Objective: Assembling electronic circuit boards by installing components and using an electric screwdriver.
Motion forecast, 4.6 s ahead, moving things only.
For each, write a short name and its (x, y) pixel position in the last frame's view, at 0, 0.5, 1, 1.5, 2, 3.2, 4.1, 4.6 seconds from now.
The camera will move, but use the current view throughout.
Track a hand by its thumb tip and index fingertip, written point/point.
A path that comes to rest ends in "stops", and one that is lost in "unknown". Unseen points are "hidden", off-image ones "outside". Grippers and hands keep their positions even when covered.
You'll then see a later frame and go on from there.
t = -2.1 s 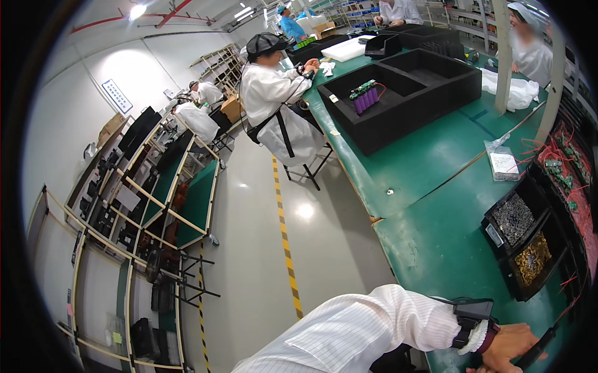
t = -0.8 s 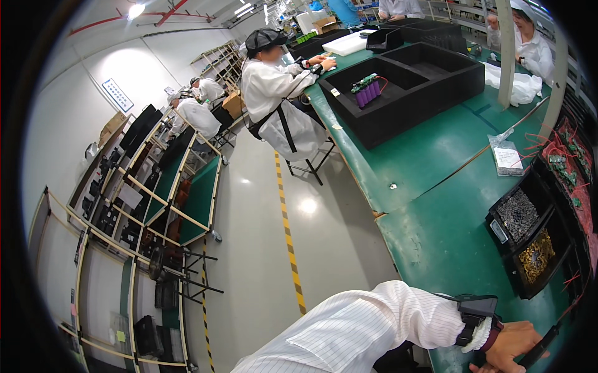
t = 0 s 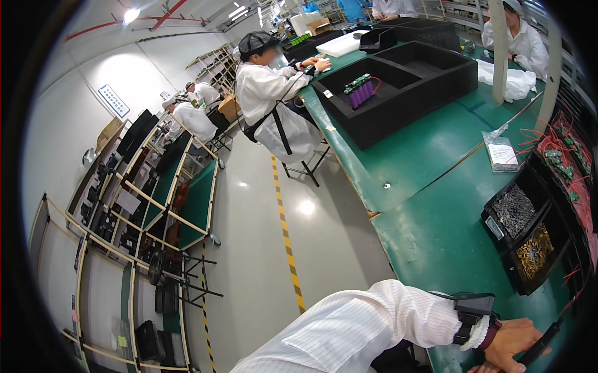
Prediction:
black electric screwdriver: (533, 353) (530, 355) (523, 360) outside (513, 361) (515, 349) (516, 344) (518, 342)
right hand: outside outside/(494, 367) outside/(499, 357) outside/(497, 367) outside/(489, 355) (505, 356)/(488, 361) (501, 360)/outside (503, 356)/(480, 366)

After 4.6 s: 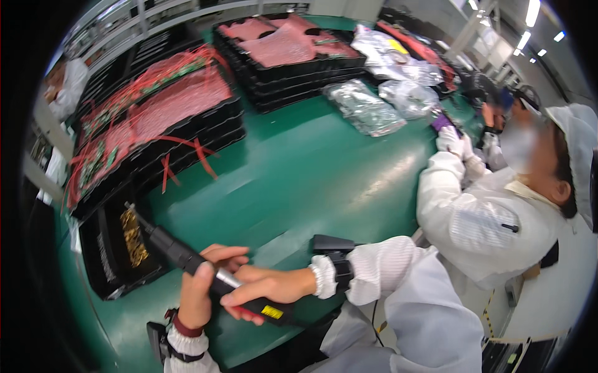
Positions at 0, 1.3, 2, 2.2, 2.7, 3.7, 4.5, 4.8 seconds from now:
black electric screwdriver: (213, 274) (227, 299) (227, 303) (226, 303) (229, 303) (227, 298) (227, 303) (224, 303)
left hand: (204, 263)/(240, 254) (198, 299)/(170, 230) (170, 328)/(156, 229) (170, 329)/(155, 228) (175, 303)/(154, 230) (171, 298)/(154, 228) (165, 316)/(158, 224) (164, 311)/(156, 222)
right hand: (223, 300)/(243, 316) (291, 331)/(289, 328) (299, 326)/(301, 324) (299, 326)/(301, 324) (299, 327)/(302, 324) (297, 324)/(298, 324) stops

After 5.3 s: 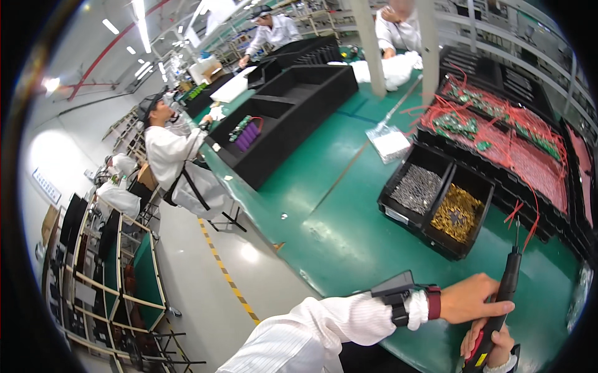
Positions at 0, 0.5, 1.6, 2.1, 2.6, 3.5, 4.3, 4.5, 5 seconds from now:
black electric screwdriver: (496, 317) (502, 296) (494, 307) (494, 305) (493, 309) (490, 308) (485, 314) (481, 313) (484, 319)
left hand: (509, 308)/(492, 305) (513, 272)/(504, 292) (506, 285)/(506, 301) (505, 282)/(504, 300) (505, 285)/(503, 302) (498, 293)/(502, 304) (487, 302)/(496, 306) (480, 302)/(494, 302) (485, 309)/(493, 315)
right hand: (496, 335)/(474, 332) (495, 339)/(474, 319) (480, 348)/(466, 324) (480, 349)/(467, 317) (479, 352)/(466, 312) (465, 364)/(449, 325) (456, 368)/(437, 341) (454, 368)/(437, 335) (453, 371)/(437, 342)

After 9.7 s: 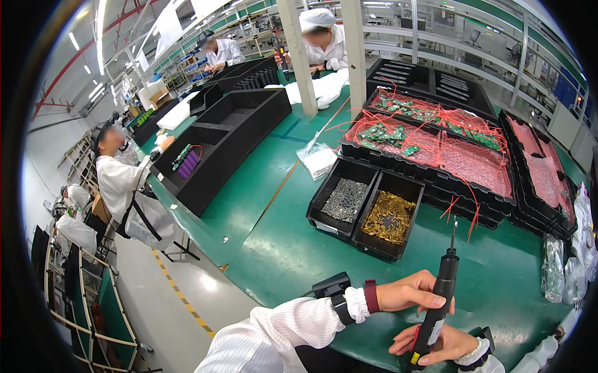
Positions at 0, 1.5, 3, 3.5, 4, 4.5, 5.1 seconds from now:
black electric screwdriver: (437, 311) (437, 303) (415, 358) (421, 353) stops
left hand: (438, 308)/(447, 311) (420, 229)/(453, 254) (385, 352)/(432, 349) (412, 337)/(442, 331) (422, 321)/(430, 318) (423, 329)/(447, 316) (409, 338)/(431, 320)
right hand: (416, 364)/(397, 342) (426, 345)/(407, 345) outside stops

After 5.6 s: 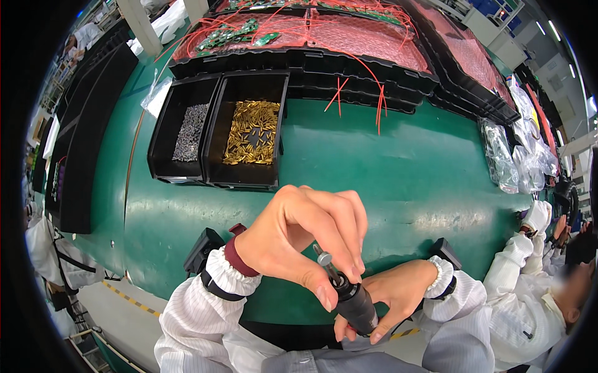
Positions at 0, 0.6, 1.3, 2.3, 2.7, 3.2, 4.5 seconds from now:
black electric screwdriver: (356, 306) (357, 304) (355, 302) (356, 277) (350, 275) (329, 277) (333, 220)
left hand: (322, 321)/(344, 280) (328, 315)/(355, 281) (325, 295)/(352, 277) (339, 238)/(364, 209) (335, 224)/(352, 180) (294, 210)/(289, 182) (338, 222)/(329, 202)
right hand: (376, 347)/(342, 339) (376, 347)/(343, 337) (374, 346)/(340, 335) (363, 340)/(333, 323) (360, 338)/(330, 320) (340, 335)/(318, 316) (330, 263)/(329, 253)

